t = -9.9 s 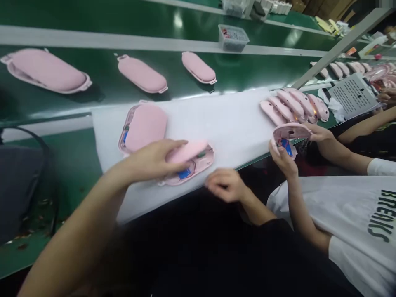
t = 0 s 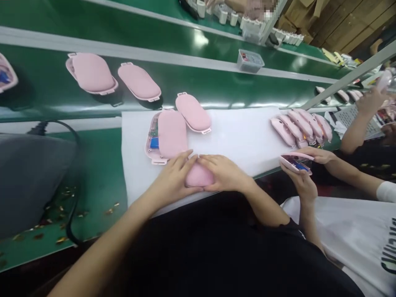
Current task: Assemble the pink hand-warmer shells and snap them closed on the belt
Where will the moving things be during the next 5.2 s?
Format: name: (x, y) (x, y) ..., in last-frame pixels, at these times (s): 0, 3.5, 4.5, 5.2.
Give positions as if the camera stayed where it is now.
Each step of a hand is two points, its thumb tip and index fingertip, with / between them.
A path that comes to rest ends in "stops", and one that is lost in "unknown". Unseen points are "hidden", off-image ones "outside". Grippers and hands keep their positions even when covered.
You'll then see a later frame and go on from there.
pink hand-warmer shell with lid: (199, 174) (208, 172) (197, 163) (198, 164)
left hand: (201, 189)/(195, 155) (196, 176)/(204, 162) (186, 156)/(180, 166) (186, 157)/(190, 162)
right hand: (203, 191)/(194, 166) (215, 176)/(208, 162) (198, 173)/(194, 171) (198, 173)/(195, 173)

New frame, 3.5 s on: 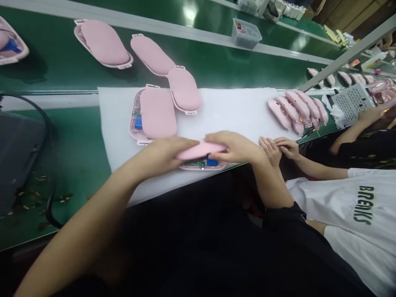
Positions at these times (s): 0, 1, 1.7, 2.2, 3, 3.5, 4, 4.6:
pink hand-warmer shell with lid: (202, 155) (188, 145) (190, 146) (191, 146) (192, 145) (197, 144) (198, 146) (190, 145)
left hand: (189, 159)/(197, 146) (176, 136)/(170, 148) (176, 138)/(181, 144) (178, 138)/(183, 144) (178, 141)/(180, 148) unknown
right hand: (208, 159)/(201, 144) (190, 156)/(186, 154) (191, 156)/(187, 156) (190, 157)/(189, 160) (186, 153)/(193, 158) (184, 158)/(189, 163) (196, 158)/(200, 161) (193, 156)/(198, 160)

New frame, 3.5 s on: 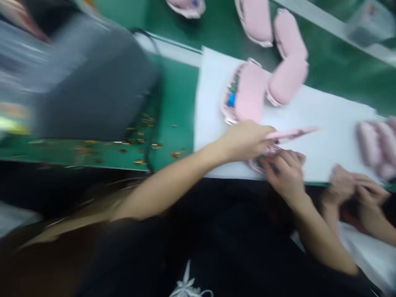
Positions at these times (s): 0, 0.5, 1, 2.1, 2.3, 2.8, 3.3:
pink hand-warmer shell with lid: (277, 146) (266, 146) (270, 145) (271, 141) (272, 138) (268, 141) (270, 143)
right hand: (257, 155)/(255, 160) (259, 156)/(260, 161) (261, 154)/(264, 160) (248, 155)/(240, 159) (250, 154)/(241, 159) (259, 161)/(250, 163) (264, 161)/(262, 158)

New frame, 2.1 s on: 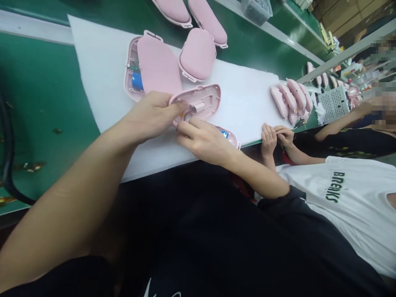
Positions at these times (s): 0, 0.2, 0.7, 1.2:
right hand: (183, 135)/(182, 143) (186, 134)/(182, 142) (196, 138)/(191, 143) (203, 137)/(198, 133)

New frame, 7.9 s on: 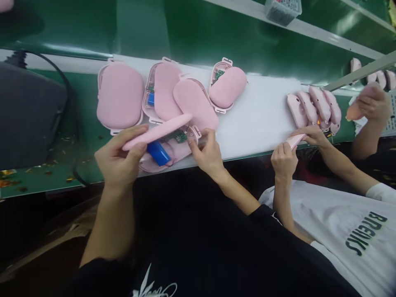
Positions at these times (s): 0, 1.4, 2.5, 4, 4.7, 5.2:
pink hand-warmer shell with lid: (166, 144) (153, 152) (150, 152) (151, 152) (153, 148) (151, 147)
left hand: (141, 141)/(144, 129) (129, 146)/(134, 138) (120, 148)/(122, 136) (126, 148)/(123, 139) (118, 147)/(124, 134) (114, 148)/(119, 134)
right hand: (188, 141)/(198, 137) (180, 141)/(189, 140) (175, 139)/(177, 141) (179, 140)/(177, 138) (182, 134)/(177, 137) (177, 133)/(181, 139)

